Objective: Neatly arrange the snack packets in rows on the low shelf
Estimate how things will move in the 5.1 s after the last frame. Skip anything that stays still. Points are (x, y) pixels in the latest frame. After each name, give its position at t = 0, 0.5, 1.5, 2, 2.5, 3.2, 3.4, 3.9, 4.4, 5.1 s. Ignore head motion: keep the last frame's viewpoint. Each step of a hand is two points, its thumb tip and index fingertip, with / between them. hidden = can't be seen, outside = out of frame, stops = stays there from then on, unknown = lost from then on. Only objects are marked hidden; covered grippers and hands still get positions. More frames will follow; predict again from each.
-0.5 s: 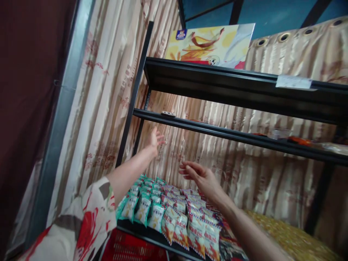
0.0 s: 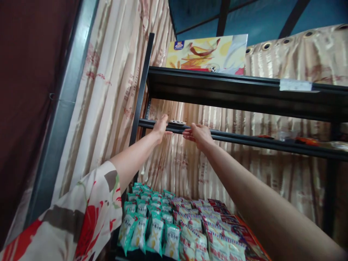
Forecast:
smartphone in a white case: (177, 123) (177, 121) (179, 197) outside outside outside outside outside outside outside
left hand: (166, 114)/(167, 116) (170, 114)/(174, 118) (163, 193)/(178, 193) outside outside outside outside outside outside outside

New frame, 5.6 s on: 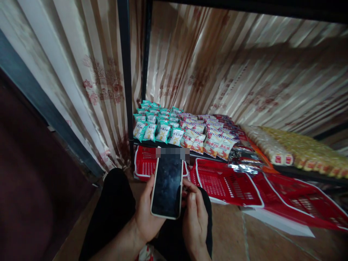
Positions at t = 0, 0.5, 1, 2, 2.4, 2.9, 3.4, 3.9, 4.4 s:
left hand: (157, 176)/(175, 178) (156, 178)/(173, 180) (153, 174)/(172, 176) (151, 179)/(168, 180) (152, 179)/(169, 179) (152, 178)/(169, 179) (152, 178)/(170, 181) (152, 179)/(169, 179) (150, 177)/(169, 178)
right hand: (191, 193)/(183, 183) (190, 196)/(182, 184) (194, 189)/(182, 180) (199, 216)/(180, 192) (194, 216)/(171, 196) (189, 215)/(168, 195) (185, 214)/(166, 196) (186, 183)/(185, 162) (203, 188)/(208, 164)

